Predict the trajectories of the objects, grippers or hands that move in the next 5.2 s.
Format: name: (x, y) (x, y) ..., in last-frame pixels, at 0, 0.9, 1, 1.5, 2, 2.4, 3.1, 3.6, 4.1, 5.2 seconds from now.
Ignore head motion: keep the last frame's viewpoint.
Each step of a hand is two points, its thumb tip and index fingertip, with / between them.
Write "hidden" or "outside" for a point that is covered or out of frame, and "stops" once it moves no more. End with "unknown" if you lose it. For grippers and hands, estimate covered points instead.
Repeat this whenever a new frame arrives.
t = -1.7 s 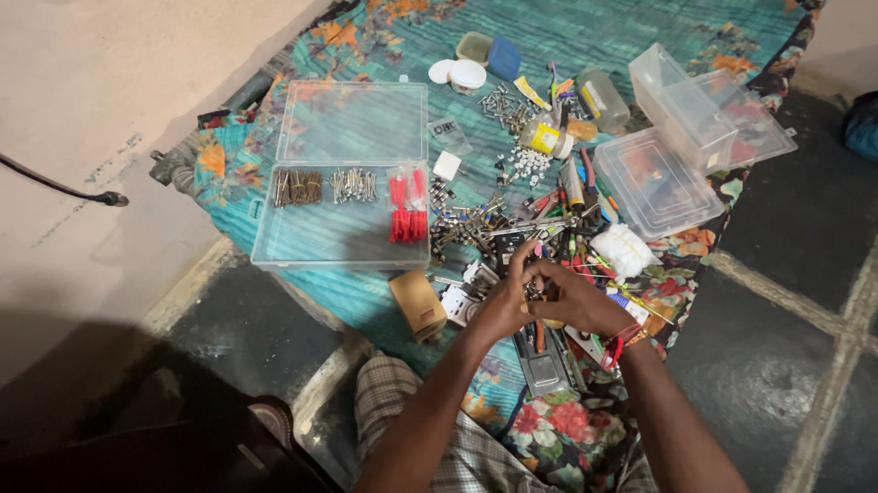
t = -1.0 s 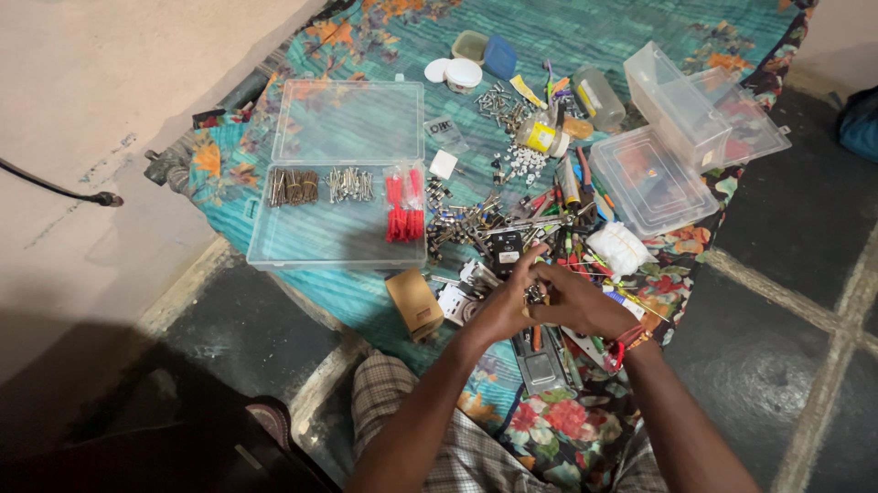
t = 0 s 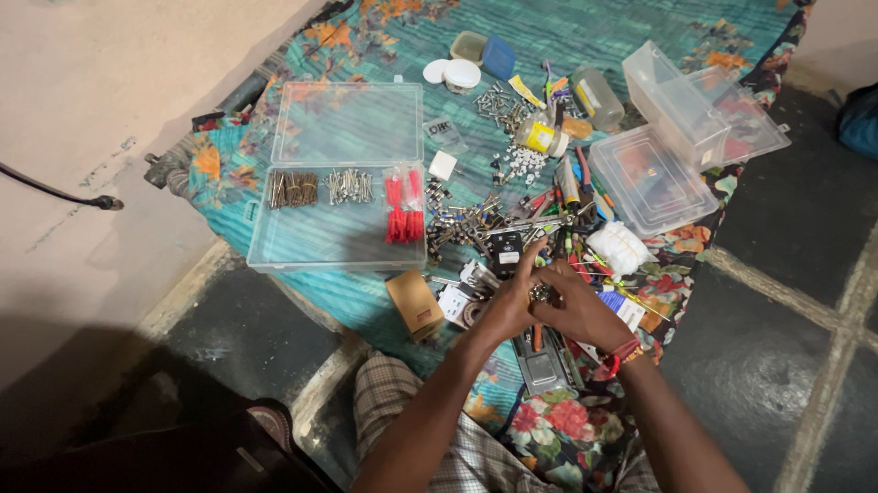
right hand: (536, 311)/(531, 286) (539, 309)/(537, 291) (537, 312)/(536, 289) (540, 315)/(539, 286) (541, 315)/(541, 298) (542, 312)/(542, 293) (540, 312)/(539, 291) (538, 307)/(542, 291) (536, 305)/(549, 296) (539, 313)/(537, 293)

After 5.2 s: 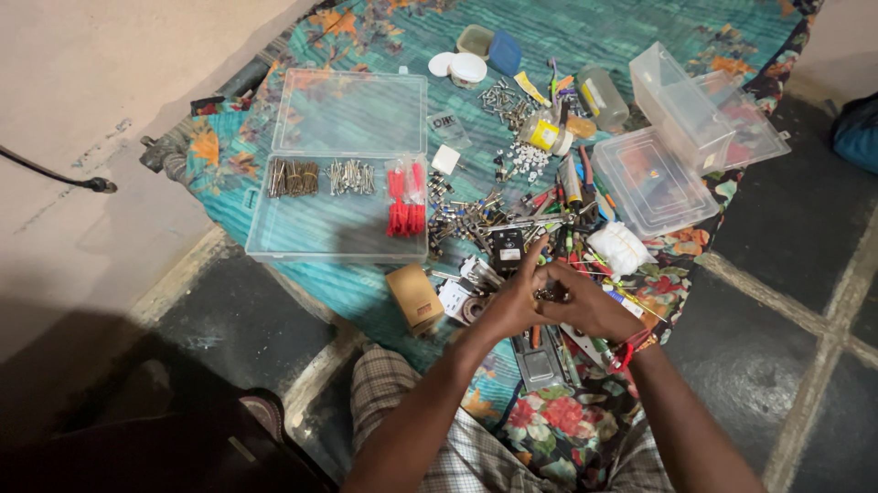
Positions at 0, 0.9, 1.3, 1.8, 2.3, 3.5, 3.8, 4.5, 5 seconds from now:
bunch of metal screws: (550, 290) (544, 291) (545, 289) (547, 287) (543, 282) (524, 285) (522, 285) (521, 283) (515, 270)
left hand: (561, 316)/(540, 235) (562, 321)/(538, 235) (562, 317)/(536, 230) (563, 314)/(538, 229) (561, 304)/(535, 228) (525, 265)/(531, 261) (519, 257)/(528, 251) (524, 266)/(526, 261) (535, 268)/(531, 257)
right hand: (538, 307)/(536, 287) (538, 310)/(532, 283) (539, 307)/(534, 282) (536, 305)/(533, 281) (534, 299)/(533, 267) (527, 305)/(537, 285) (521, 309)/(530, 283) (518, 299)/(532, 284) (525, 299)/(539, 289)

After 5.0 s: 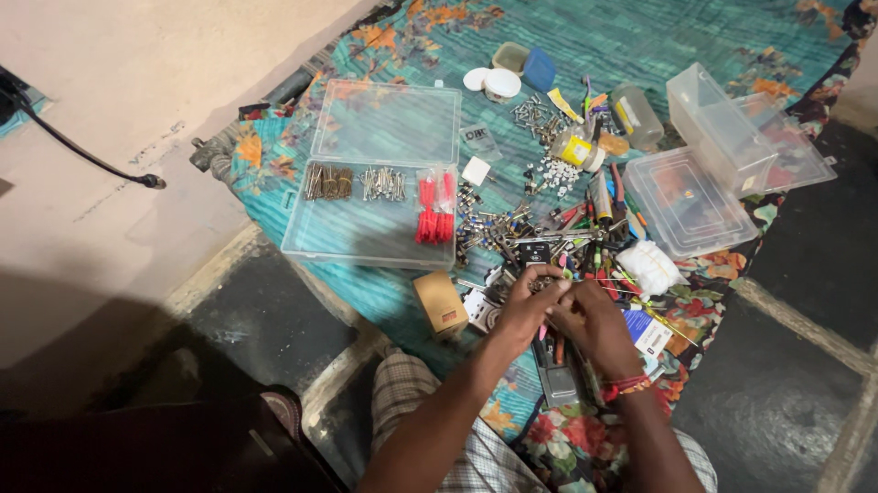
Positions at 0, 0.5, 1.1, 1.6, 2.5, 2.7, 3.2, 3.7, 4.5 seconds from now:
bunch of metal screws: (543, 285) (549, 285) (553, 284) (552, 288) (554, 292) (551, 294) (552, 293) (549, 294) (557, 306)
left hand: (564, 284)/(560, 273) (573, 290)/(568, 277) (578, 292)/(571, 275) (578, 294)/(575, 280) (572, 293)/(569, 295) (572, 296)/(569, 296) (571, 305)/(565, 299) (575, 315)/(564, 302) (577, 334)/(569, 301)
right hand: (552, 314)/(567, 305) (568, 314)/(568, 304) (567, 307)/(572, 292) (569, 311)/(570, 296) (604, 305)/(599, 308) (604, 308)/(599, 310) (602, 316)/(597, 317) (601, 333)/(589, 341) (587, 326)/(586, 295)

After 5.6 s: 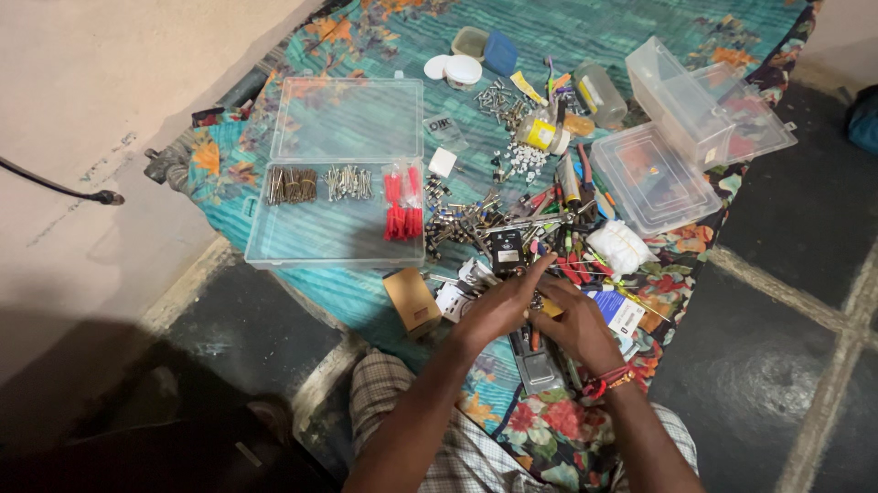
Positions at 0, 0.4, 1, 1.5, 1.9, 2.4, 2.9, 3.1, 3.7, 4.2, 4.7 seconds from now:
bunch of metal screws: (536, 299) (540, 298) (541, 297) (527, 284) (520, 277) stops
left hand: (522, 304)/(548, 253) (539, 318)/(546, 247) (540, 311)/(550, 244) (531, 305)/(549, 250) (536, 296)/(541, 247) stops
right hand: (530, 315)/(534, 284) (531, 313)/(532, 283) (530, 310)/(539, 282) (529, 301)/(530, 267) (528, 316)/(528, 262) (520, 307)/(514, 264) stops

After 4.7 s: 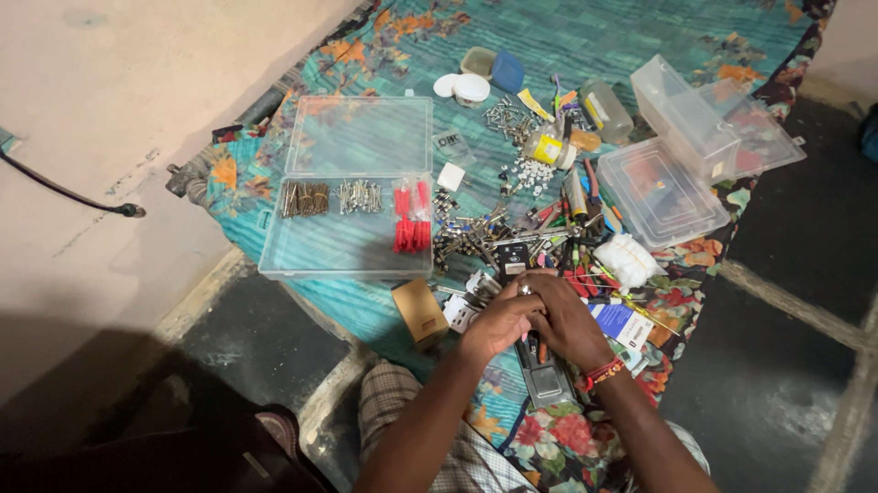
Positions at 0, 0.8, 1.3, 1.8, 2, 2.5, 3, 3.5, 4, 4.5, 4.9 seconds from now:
bunch of metal screws: (527, 290) (533, 293) (533, 293) (530, 298) (533, 297) (536, 293) (538, 300) (541, 301) stops
left hand: (543, 303)/(550, 273) (549, 310)/(555, 272) (550, 308)/(550, 278) (547, 310)/(542, 286) (549, 313)/(550, 289) (556, 301)/(541, 277) (549, 308)/(545, 285) (554, 316)/(554, 287) (547, 312)/(560, 287) (552, 321)/(560, 282) (554, 325)/(558, 286)
right hand: (528, 317)/(525, 278) (536, 322)/(539, 285) (535, 319)/(542, 278) (532, 324)/(539, 282) (537, 323)/(542, 282) (568, 305)/(573, 273) (552, 297)/(549, 284) (557, 298)/(545, 290) (556, 296)/(539, 290) (556, 295)/(544, 293) (551, 301)/(540, 295)

